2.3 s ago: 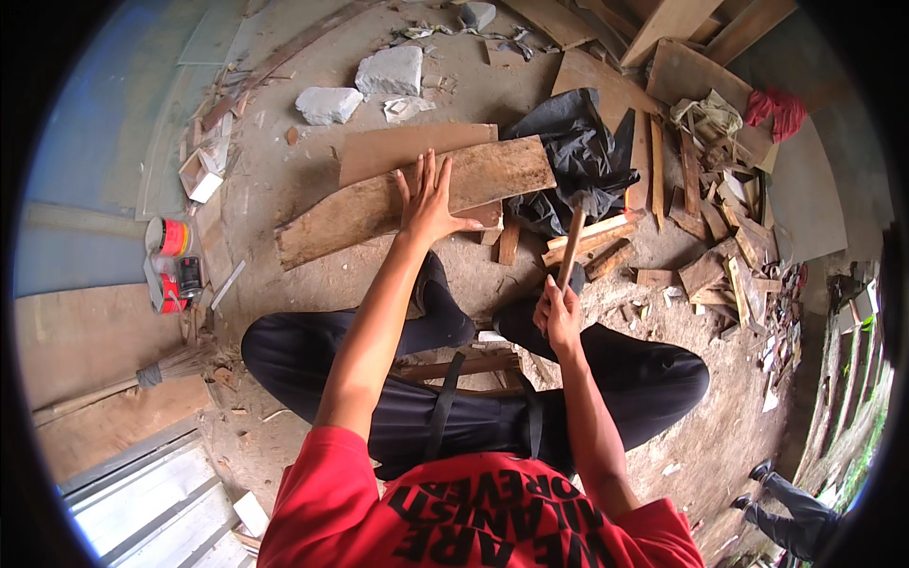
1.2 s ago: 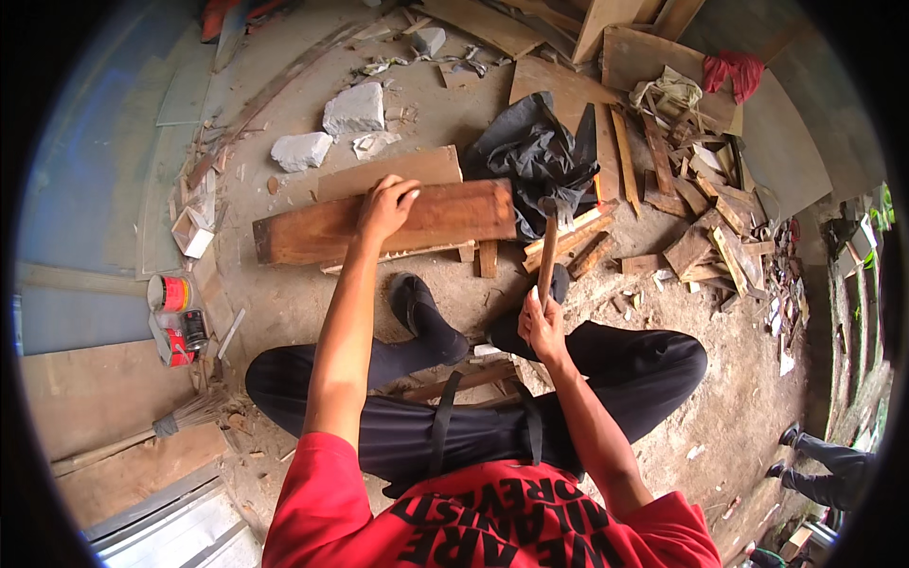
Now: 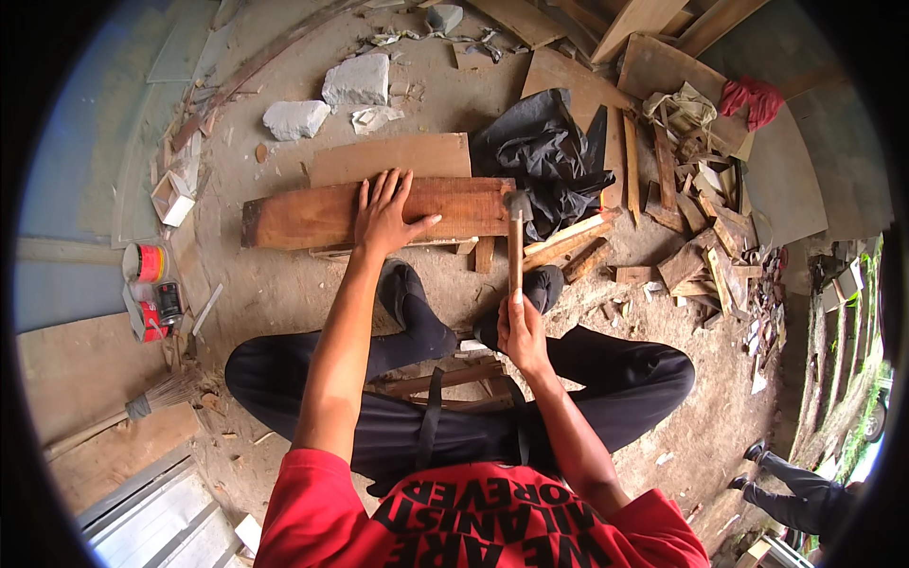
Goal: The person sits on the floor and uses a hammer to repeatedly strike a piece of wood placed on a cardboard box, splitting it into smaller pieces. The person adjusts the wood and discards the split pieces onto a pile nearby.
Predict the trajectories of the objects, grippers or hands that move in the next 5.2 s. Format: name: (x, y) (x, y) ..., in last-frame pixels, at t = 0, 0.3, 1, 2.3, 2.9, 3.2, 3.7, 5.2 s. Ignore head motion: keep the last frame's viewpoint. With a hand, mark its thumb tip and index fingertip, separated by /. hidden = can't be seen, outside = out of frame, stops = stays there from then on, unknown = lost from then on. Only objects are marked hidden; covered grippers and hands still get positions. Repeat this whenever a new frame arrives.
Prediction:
wooden-handled claw hammer: (516, 256) (528, 259) (522, 257) (460, 152) (477, 162) (477, 162) (477, 162) (490, 151)
left hand: (436, 219)/(406, 171) (434, 220)/(405, 171) (434, 216)/(406, 169) (439, 225)/(386, 158) (427, 254)/(409, 188) (425, 248)/(411, 184) (448, 243)/(429, 201) (448, 219)/(410, 211)
right hand: (518, 291)/(500, 310) (522, 308)/(499, 318) (522, 291)/(506, 313) (482, 181)/(491, 168) (543, 202)/(537, 201) (498, 239)/(495, 229) (499, 236)/(497, 234) (516, 166)/(531, 181)

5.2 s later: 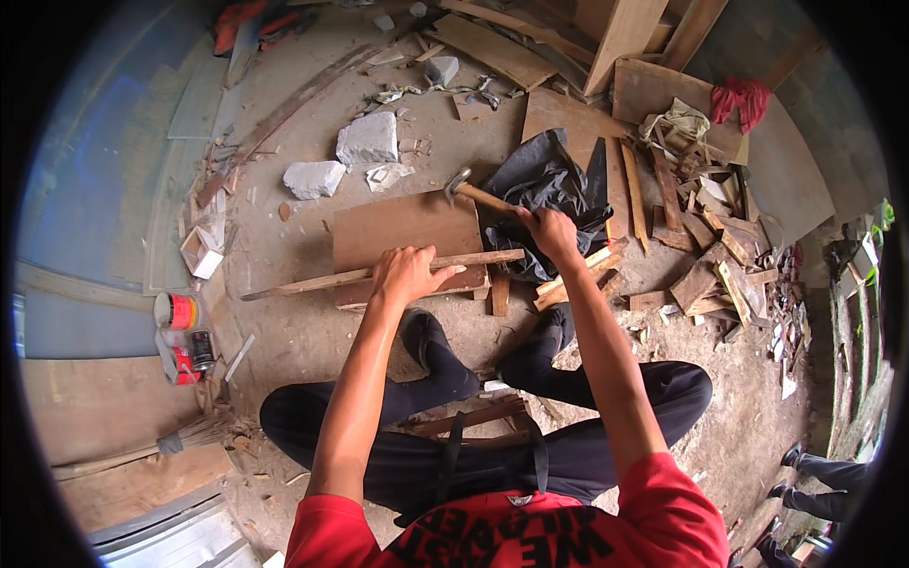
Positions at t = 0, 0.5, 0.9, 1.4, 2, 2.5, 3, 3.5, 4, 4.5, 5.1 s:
wooden-handled claw hammer: (493, 202) (548, 276) (520, 301) (528, 304) (514, 298) (511, 294) (522, 288) (506, 297) (471, 289) (553, 336) (541, 327)
left hand: (461, 268)/(426, 263) (455, 249)/(421, 249) (459, 252)/(422, 252) (465, 250)/(425, 253) (465, 244)/(424, 250) (465, 243)/(425, 248) (467, 243)/(425, 248) (406, 267)/(379, 261) (407, 269)/(384, 264) (409, 295)/(406, 261) (522, 274)/(523, 271)
right hand: (521, 212)/(537, 224) (546, 312)/(541, 326) (522, 315)/(514, 322) (550, 314)/(527, 319) (553, 308)/(520, 317) (554, 310)/(521, 316) (565, 306)/(538, 309) (531, 325)/(511, 321) (475, 326)/(468, 321) (549, 379)/(548, 361) (545, 367)/(544, 355)

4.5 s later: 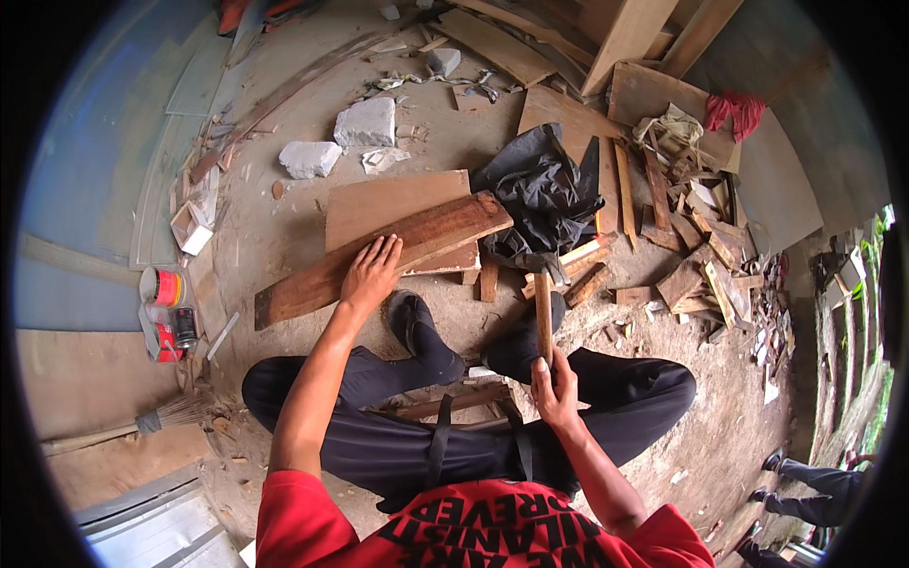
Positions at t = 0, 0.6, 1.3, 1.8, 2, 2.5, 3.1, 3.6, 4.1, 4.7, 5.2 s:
brown wooden plank: (382, 254) (391, 248) (391, 248) (391, 248) (386, 251) (391, 266) (389, 268) (391, 265) (394, 239) stops
wooden-handled claw hammer: (544, 315) (527, 305) (547, 305) (577, 313) (570, 300) (516, 274) (564, 243) (572, 223) (529, 324) (490, 291) (486, 302)
left hand: (400, 273)/(399, 239) (515, 254)/(516, 252) (529, 257)/(529, 263) (497, 225)/(489, 217) (442, 224)/(424, 204) (455, 246)/(440, 220) (456, 248)/(437, 222) (468, 257)/(441, 219) (455, 247)/(450, 222) (438, 245)/(435, 228) (432, 245)/(428, 228)
right hand: (537, 361)/(536, 344) (533, 349)/(533, 339) (542, 338)/(540, 337) (563, 332)/(558, 343) (548, 333)/(545, 340) (509, 311)/(516, 311) (532, 293)/(533, 286) (544, 278)/(547, 283) (520, 358)/(514, 368) (509, 310)/(491, 332) (511, 326)/(485, 343)

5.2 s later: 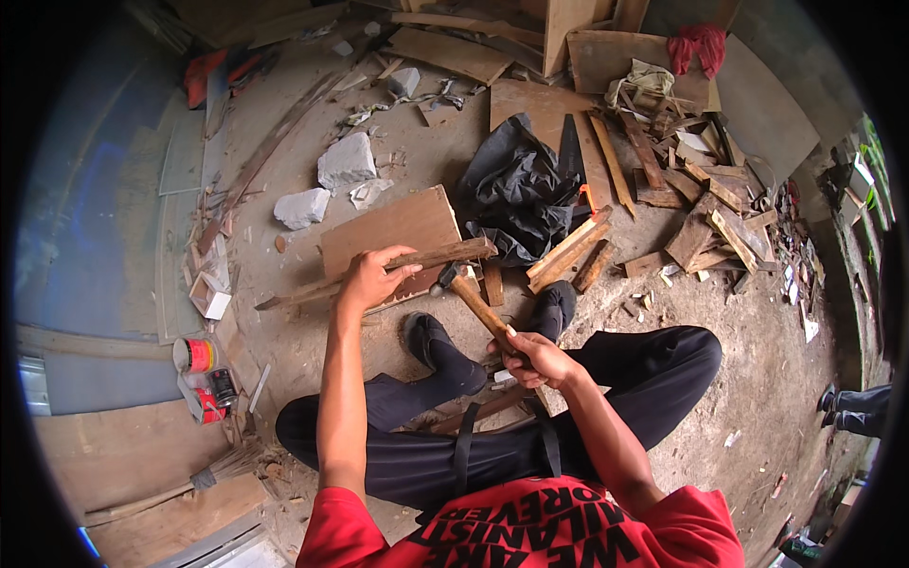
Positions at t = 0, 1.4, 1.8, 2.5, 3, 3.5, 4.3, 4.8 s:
brown wooden plank: (378, 270) (377, 268) (378, 258) (396, 274) (396, 274) (396, 274) (394, 289) (393, 291)
wooden-handled claw hammer: (483, 310) (462, 297) (468, 295) (513, 301) (515, 306) (555, 305) (527, 273) (520, 247)
left hand: (418, 268)/(411, 252) (405, 268)/(386, 258) (414, 250)/(394, 235) (470, 267)/(461, 255) (501, 260)/(501, 265) (521, 239)/(513, 241) (469, 288)/(442, 241) (470, 290)/(443, 243)
right hand: (511, 327)/(492, 349) (474, 326)/(457, 342) (475, 330)/(462, 345) (516, 338)/(518, 346) (516, 343)/(526, 346) (539, 329)/(542, 347) (527, 315)/(521, 322) (518, 298)/(519, 307)

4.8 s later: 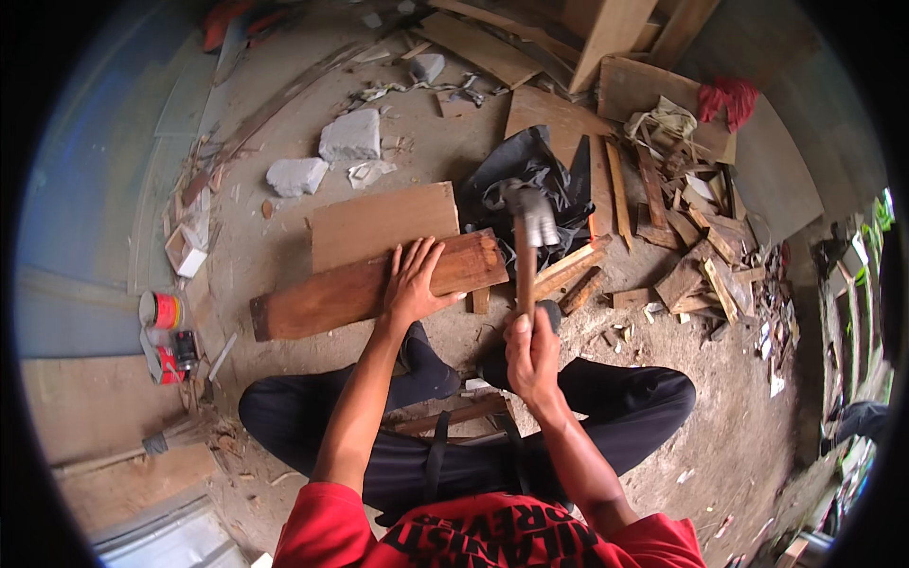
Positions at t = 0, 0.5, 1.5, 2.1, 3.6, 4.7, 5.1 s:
brown wooden plank: (381, 284) (376, 286) (377, 286) (375, 251) (365, 249) (378, 254) (366, 280)
wooden-handled claw hammer: (525, 266) (525, 279) (513, 285) (529, 322) (459, 290) (532, 312) (537, 317)
left hand: (460, 296)/(441, 243) (463, 295)/(441, 243) (462, 294)/(440, 242) (409, 280)/(421, 222) (371, 257)/(361, 243) (409, 258)/(395, 226) (436, 289)/(421, 261)
right hand: (515, 317)/(513, 325) (523, 325)/(527, 336) (518, 321)/(518, 338) (536, 354)/(526, 344) (484, 333)/(458, 317) (534, 353)/(512, 336) (537, 353)/(525, 341)

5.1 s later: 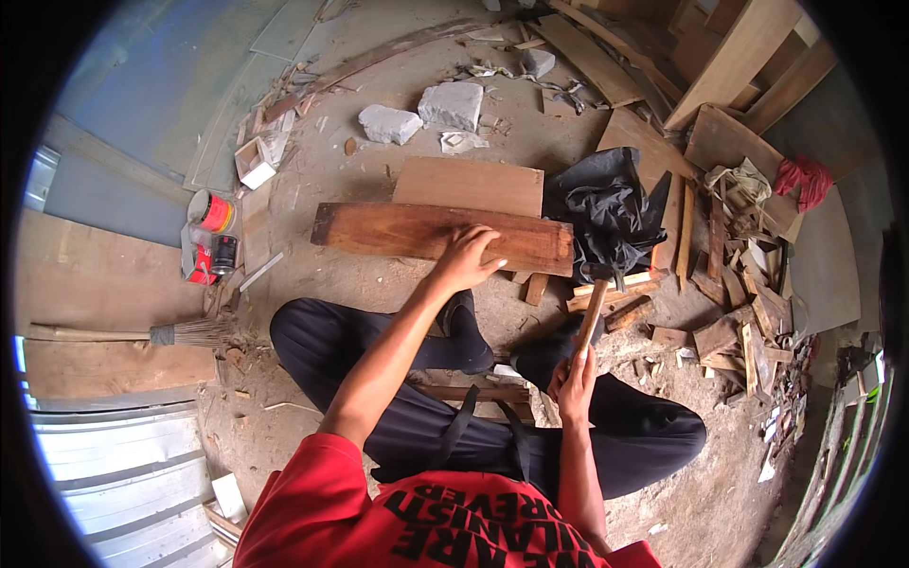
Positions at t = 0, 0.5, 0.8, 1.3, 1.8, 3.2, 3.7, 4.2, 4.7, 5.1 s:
brown wooden plank: (443, 234) (457, 233) (457, 233) (461, 233) (456, 237) (451, 230) (446, 229) (450, 222) (528, 181) (575, 241)
wooden-handled claw hammer: (591, 318) (563, 312) (563, 341) (620, 330) (612, 338) (627, 330) (629, 316) (621, 335) stops
left hand: (506, 264)/(499, 233) (581, 263)/(580, 263) (599, 292)/(591, 292) (577, 244)/(572, 230) (549, 244)/(538, 211) (370, 233)/(369, 233) (378, 230)/(380, 223) (351, 205)/(380, 200) (482, 257)/(498, 260) (539, 275)/(541, 274)
right hand: (581, 352)/(573, 338) (560, 348)/(562, 336) (560, 343)/(565, 335) (608, 348)/(595, 347) (603, 345)/(590, 351) (609, 350)/(618, 345) (600, 319)/(627, 305) (543, 252)/(550, 233) (565, 293)/(558, 287) (566, 340)/(559, 342)

